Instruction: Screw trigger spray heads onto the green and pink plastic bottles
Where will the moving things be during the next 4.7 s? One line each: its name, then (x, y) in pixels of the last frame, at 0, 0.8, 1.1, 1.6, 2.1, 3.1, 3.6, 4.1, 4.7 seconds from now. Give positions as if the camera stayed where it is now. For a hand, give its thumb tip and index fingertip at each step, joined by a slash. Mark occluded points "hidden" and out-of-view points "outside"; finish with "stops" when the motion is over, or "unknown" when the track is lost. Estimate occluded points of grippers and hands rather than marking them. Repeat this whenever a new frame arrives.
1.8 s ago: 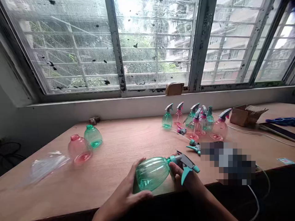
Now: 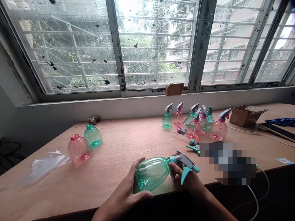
left hand: (150, 193)/(145, 158) (151, 192)/(145, 159) (145, 181)/(145, 159) (149, 188)/(146, 159) (144, 180)/(144, 159) (150, 189)/(145, 159) (143, 177)/(144, 158) (151, 194)/(145, 158) (149, 185)/(145, 158)

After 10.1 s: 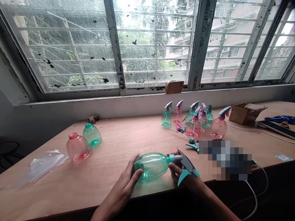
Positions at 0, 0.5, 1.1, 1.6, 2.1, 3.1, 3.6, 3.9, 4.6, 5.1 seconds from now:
green plastic bottle: (151, 167) (151, 168) (152, 167) (151, 169) (151, 169) (151, 169) (147, 175) (149, 171) (153, 170) (147, 173)
grey and teal trigger spray head: (185, 164) (185, 163) (186, 161) (185, 162) (186, 161) (186, 163) (185, 172) (185, 167) (188, 163) (185, 170)
left hand: (140, 167)/(140, 154) (147, 182)/(141, 155) (148, 184)/(141, 154) (140, 168)/(141, 157) (139, 169)/(141, 156) (139, 168)/(143, 156) (130, 160)/(143, 161) (136, 166)/(141, 159) (146, 182)/(143, 158) (132, 164)/(142, 159)
right hand: (169, 162)/(168, 159) (169, 161)/(168, 158) (169, 158)/(172, 167) (170, 160)/(168, 157) (169, 159)/(169, 160) (170, 161)/(168, 156) (167, 177)/(164, 165) (168, 169)/(165, 160) (173, 160)/(169, 158) (168, 172)/(164, 161)

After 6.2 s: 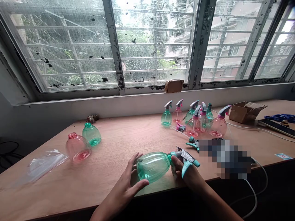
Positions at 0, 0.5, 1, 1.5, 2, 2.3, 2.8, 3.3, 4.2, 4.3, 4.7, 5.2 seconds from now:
left hand: (146, 179)/(140, 154) (142, 173)/(140, 155) (138, 169)/(140, 155) (148, 187)/(142, 155) (150, 192)/(142, 155) (141, 173)/(143, 156) (143, 174)/(142, 155) (145, 178)/(141, 154) (151, 189)/(141, 154) (147, 179)/(142, 155) (150, 188)/(140, 153) (149, 184)/(140, 153)
right hand: (171, 155)/(175, 168) (170, 156)/(174, 168) (170, 156)/(174, 169) (169, 156)/(175, 169) (170, 156)/(172, 164) (170, 156)/(170, 162) (170, 156)/(173, 167) (170, 156)/(172, 165) (171, 156)/(174, 168) stops

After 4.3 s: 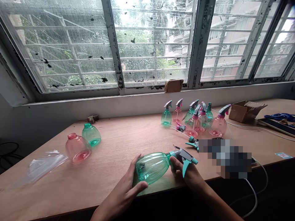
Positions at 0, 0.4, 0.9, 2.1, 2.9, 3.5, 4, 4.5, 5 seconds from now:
green plastic bottle: (153, 168) (152, 168) (153, 167) (152, 169) (152, 170) (153, 170) (153, 168) (159, 153) (158, 126)
grey and teal trigger spray head: (185, 157) (185, 157) (185, 156) (186, 160) (186, 159) (185, 158) (185, 156) (180, 139) (158, 113)
left hand: (147, 180)/(142, 155) (150, 188)/(140, 153) (148, 185)/(140, 153) (148, 187)/(134, 151) (146, 184)/(140, 156) (151, 188)/(143, 158) (151, 185)/(143, 156) (152, 187)/(147, 157) (152, 188)/(152, 163)
right hand: (170, 156)/(174, 168) (170, 156)/(175, 168) (170, 156)/(174, 167) (170, 159)/(167, 161) (169, 159)/(166, 160) (170, 159)/(176, 174) (169, 156)/(174, 167) (166, 143)/(173, 150) (158, 119)/(160, 117)

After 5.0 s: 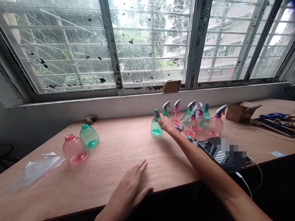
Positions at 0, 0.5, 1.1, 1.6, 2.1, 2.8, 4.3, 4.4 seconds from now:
grey and teal trigger spray head: (157, 114) (152, 110) stops
pink plastic bottle: (75, 150) (75, 150) (75, 150) (100, 146) (126, 161) (127, 162) (142, 164) (145, 166)
grey and pink trigger spray head: (179, 128) (179, 128) (175, 129) (174, 133) (171, 124) (164, 158) (187, 150) (185, 154)
left hand: (150, 189)/(150, 164) (122, 167)/(120, 147) (88, 152)/(70, 145) (113, 146)/(100, 134) (133, 165)/(126, 150) (135, 172)/(130, 151) (135, 176)/(139, 154) (136, 178)/(141, 156)
right hand: (156, 120)/(158, 118) (155, 123)/(157, 119) (169, 131)/(169, 127) (171, 136)/(172, 132) (172, 123)/(172, 119) (175, 150)/(167, 146) (181, 148)/(173, 153) (174, 150)/(170, 155)

